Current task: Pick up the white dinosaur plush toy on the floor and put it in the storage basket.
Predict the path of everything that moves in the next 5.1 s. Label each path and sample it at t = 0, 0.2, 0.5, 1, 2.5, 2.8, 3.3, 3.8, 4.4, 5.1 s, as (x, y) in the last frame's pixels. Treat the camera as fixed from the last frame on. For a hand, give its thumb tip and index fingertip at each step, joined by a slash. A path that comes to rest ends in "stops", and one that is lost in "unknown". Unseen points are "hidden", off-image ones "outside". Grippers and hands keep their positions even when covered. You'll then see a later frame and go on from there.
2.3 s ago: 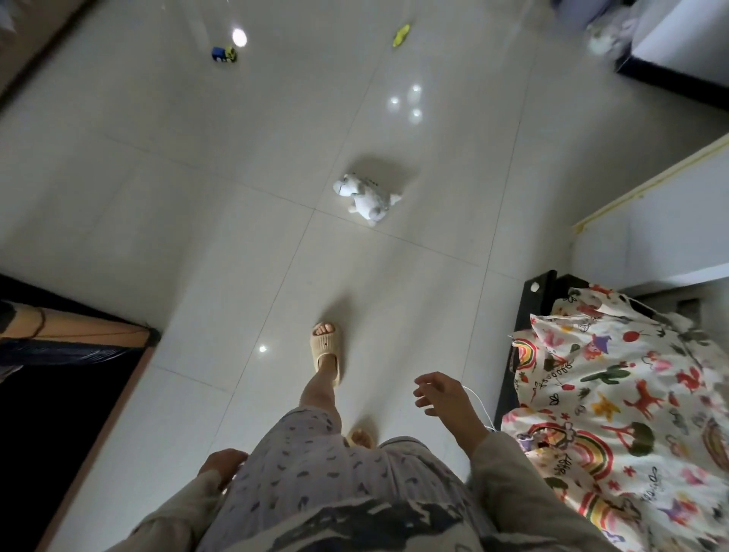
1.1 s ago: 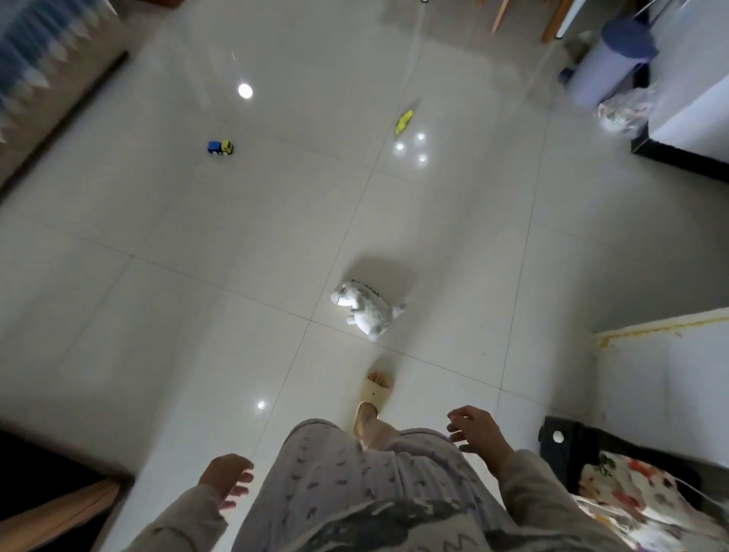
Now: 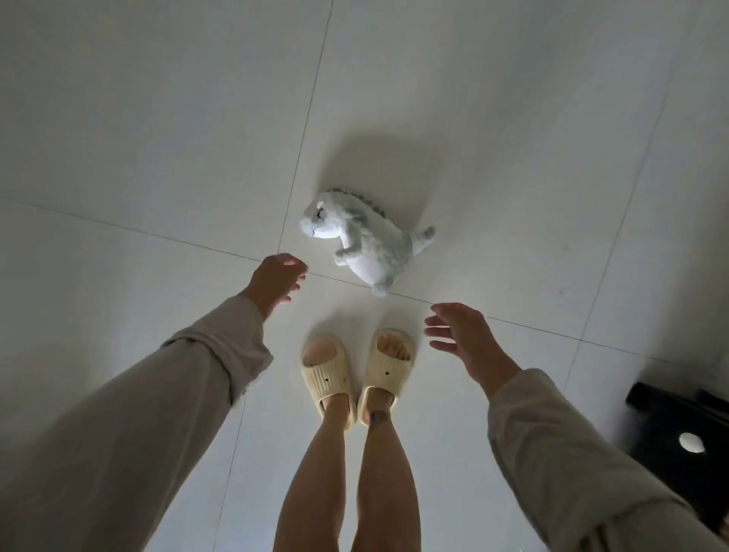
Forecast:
white dinosaur plush toy: (367, 239) (367, 239) (368, 240) (353, 345) hidden hidden hidden hidden hidden hidden
left hand: (304, 268)/(310, 270) (320, 226)/(315, 225) (317, 204)/(309, 200) (236, 335)/(244, 334) unknown
right hand: (435, 308)/(429, 309) (411, 281)/(416, 280) (401, 257)/(405, 263) (430, 347)/(422, 342) unknown

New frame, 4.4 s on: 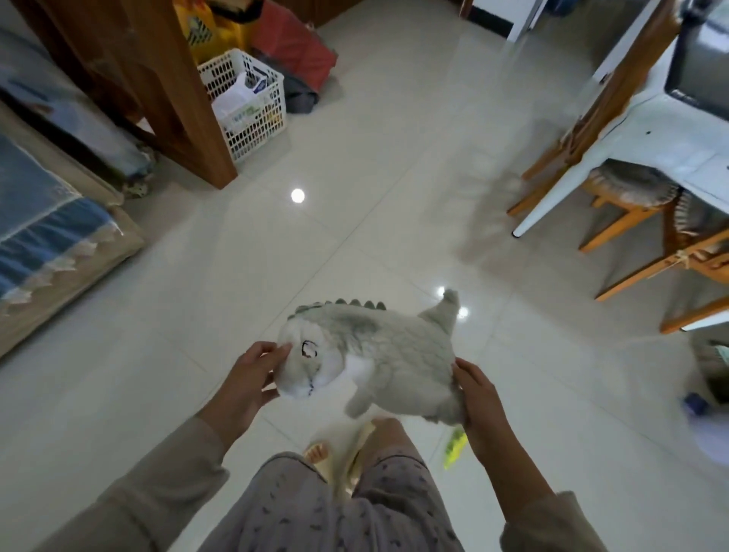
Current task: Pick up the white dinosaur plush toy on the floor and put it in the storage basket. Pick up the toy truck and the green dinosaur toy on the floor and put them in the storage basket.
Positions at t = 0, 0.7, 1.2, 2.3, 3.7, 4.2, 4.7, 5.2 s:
white dinosaur plush toy: (376, 359) (382, 197) (355, 124) outside (251, 13) (224, 76) (222, 94) (224, 94)
left hand: (288, 346)/(287, 355) (313, 211)/(318, 212) (300, 140)/(303, 141) (273, 11)/(276, 12) (228, 32)/(231, 40) (207, 98)/(206, 103) (214, 108)/(210, 115) (241, 64)/(246, 70)
right hand: (452, 366)/(444, 361) (439, 195)/(430, 198) (403, 122)/(396, 123) outside (278, 5)/(274, 9) (240, 67)/(243, 68) (250, 90)/(247, 95) (282, 32)/(278, 33)

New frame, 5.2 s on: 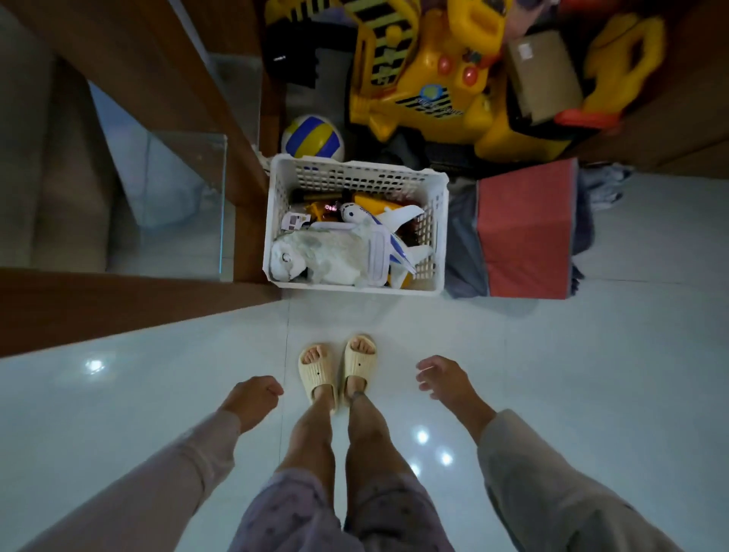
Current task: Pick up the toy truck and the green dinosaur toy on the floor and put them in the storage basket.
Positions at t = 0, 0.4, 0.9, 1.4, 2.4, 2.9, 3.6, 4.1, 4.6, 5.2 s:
left hand: (271, 398)/(281, 395) (232, 450)/(244, 447) outside outside outside outside outside outside outside outside
right hand: (429, 375)/(420, 374) (447, 460)/(437, 456) (452, 364)/(452, 371) (320, 426)/(321, 434) (126, 543)/(134, 550) outside outside outside outside outside

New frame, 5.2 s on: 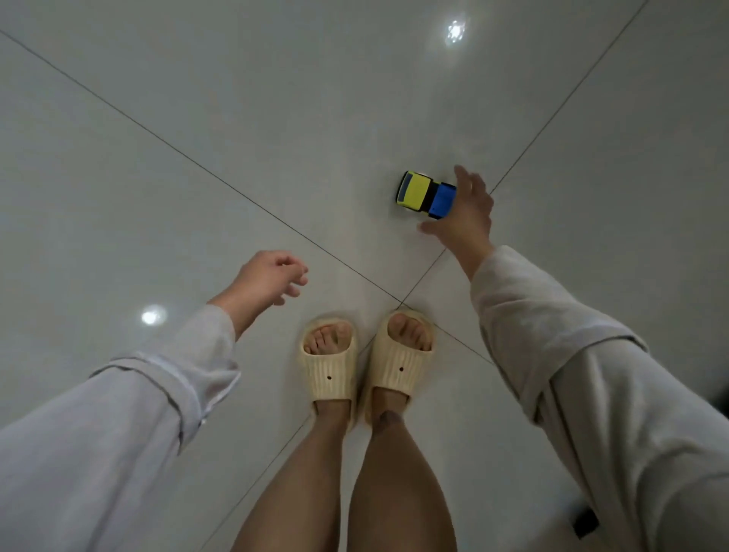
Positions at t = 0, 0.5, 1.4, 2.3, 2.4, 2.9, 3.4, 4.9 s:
yellow and blue toy truck: (427, 196) (452, 313) hidden hidden hidden hidden hidden outside
left hand: (300, 269)/(309, 271) (291, 303)/(301, 308) unknown
right hand: (419, 228)/(455, 173) (441, 341)/(462, 320) unknown

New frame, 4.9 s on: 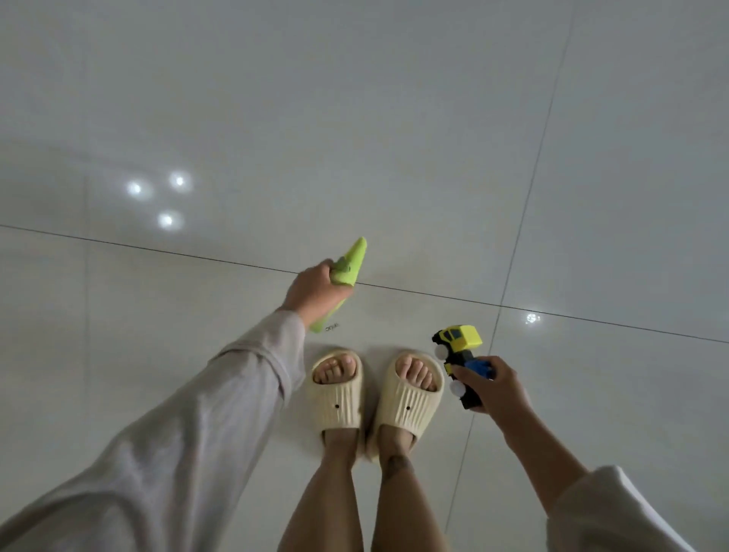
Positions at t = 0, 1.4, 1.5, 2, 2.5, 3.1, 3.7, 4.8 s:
yellow and blue toy truck: (465, 360) hidden hidden hidden hidden hidden hidden outside
green dinosaur toy: (342, 278) hidden hidden hidden hidden outside outside outside

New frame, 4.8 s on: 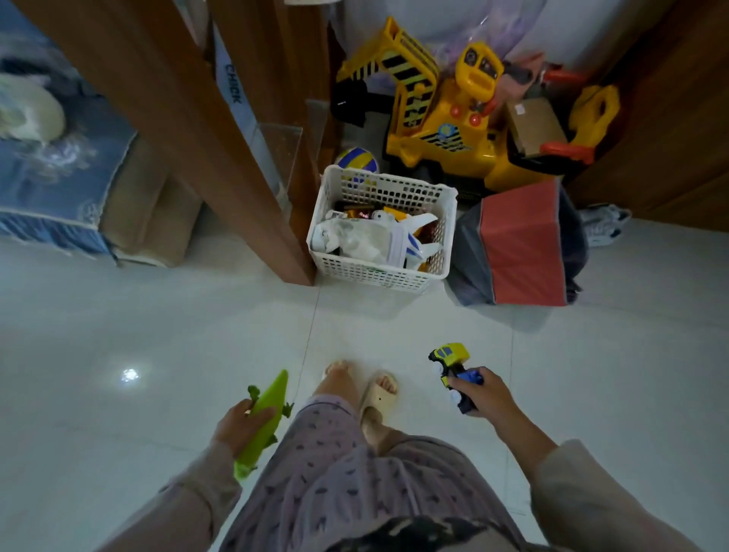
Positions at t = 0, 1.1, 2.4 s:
yellow and blue toy truck: (456, 371) (441, 257) (394, 251)
green dinosaur toy: (263, 421) (343, 236) (343, 243)
left hand: (273, 416)/(259, 419) (350, 234)/(338, 236) (343, 248)/(347, 248)
right hand: (447, 381)/(460, 381) (438, 267)/(441, 266) (395, 259)/(404, 260)

